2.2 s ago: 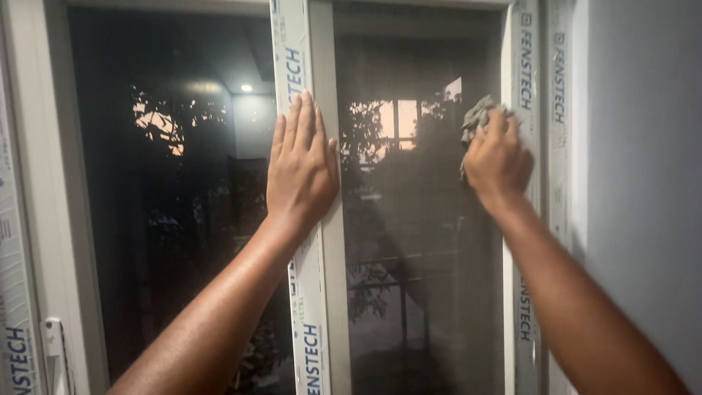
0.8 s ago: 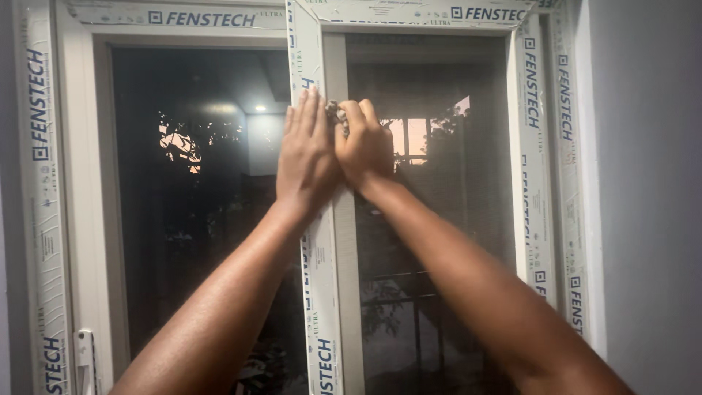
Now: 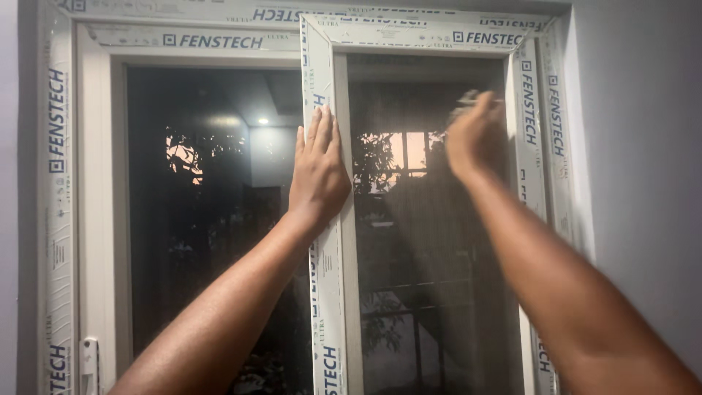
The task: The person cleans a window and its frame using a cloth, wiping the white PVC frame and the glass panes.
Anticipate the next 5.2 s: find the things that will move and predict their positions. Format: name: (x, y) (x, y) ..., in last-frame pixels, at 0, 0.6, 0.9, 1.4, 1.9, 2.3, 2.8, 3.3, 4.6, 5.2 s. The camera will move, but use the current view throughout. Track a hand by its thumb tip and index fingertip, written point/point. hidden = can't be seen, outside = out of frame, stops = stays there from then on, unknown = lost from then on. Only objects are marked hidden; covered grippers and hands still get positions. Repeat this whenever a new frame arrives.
grey cleaning cloth: (468, 106) (466, 70) (487, 56) (335, 66) (466, 55) (337, 63) (478, 53) (337, 65) (346, 73) (358, 269)
left hand: (332, 161)/(331, 117) (325, 116)/(319, 88) (330, 104)/(330, 66) (336, 102)/(326, 64) (328, 102)/(326, 63) (340, 101)/(330, 64) (326, 106)/(329, 71) (330, 105)/(332, 72) (329, 121)/(328, 84) (348, 283)/(343, 244)
right hand: (472, 106)/(475, 101) (476, 68)/(483, 58) (481, 70)/(501, 50) (339, 74)/(335, 61) (460, 64)/(473, 53) (344, 69)/(338, 51) (478, 58)/(484, 57) (343, 71)/(337, 59) (357, 78)/(348, 54) (366, 276)/(364, 251)

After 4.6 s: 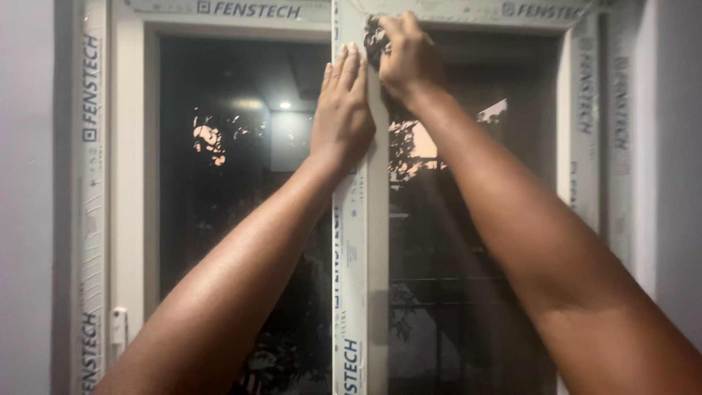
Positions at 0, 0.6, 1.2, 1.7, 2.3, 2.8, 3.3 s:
grey cleaning cloth: (376, 42) (384, 258) outside (422, 316) (373, 46) (390, 318) outside
left hand: (356, 96)/(356, 53) (373, 273)/(369, 231) outside (403, 360)/(398, 320) (358, 98)/(361, 50) (387, 388)/(377, 343) outside
right hand: (388, 48)/(379, 20) (392, 266)/(391, 239) outside (427, 338)/(435, 313) (374, 49)/(373, 37) (398, 332)/(396, 298) outside

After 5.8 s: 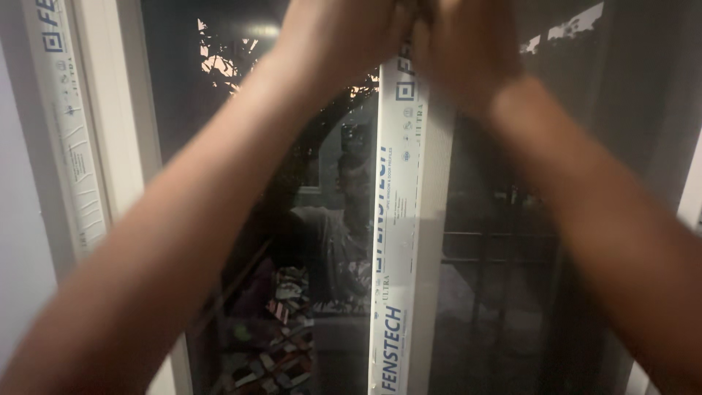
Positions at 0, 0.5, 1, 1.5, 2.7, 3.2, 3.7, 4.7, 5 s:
grey cleaning cloth: (408, 15) (387, 149) (389, 317) outside (420, 220) outside outside outside outside
left hand: (402, 6)/(394, 8) (386, 192)/(387, 156) (386, 358)/(387, 336) outside (413, 262)/(411, 244) outside outside outside outside
right hand: (419, 24)/(418, 24) (378, 179)/(379, 167) (392, 358)/(392, 348) outside (420, 260)/(417, 250) outside outside outside outside

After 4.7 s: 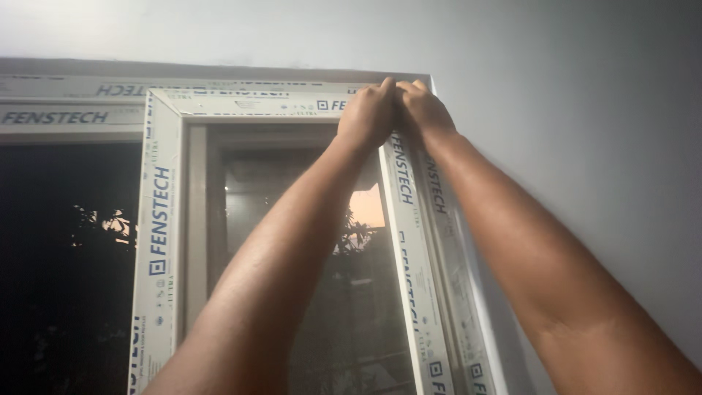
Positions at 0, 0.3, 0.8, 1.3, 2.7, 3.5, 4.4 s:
grey cleaning cloth: (397, 97) (414, 120) (452, 388) outside outside outside outside
left hand: (385, 104)/(386, 95) (401, 126)/(403, 117) outside outside outside outside outside
right hand: (397, 107)/(389, 100) (414, 131)/(408, 127) outside outside outside outside outside

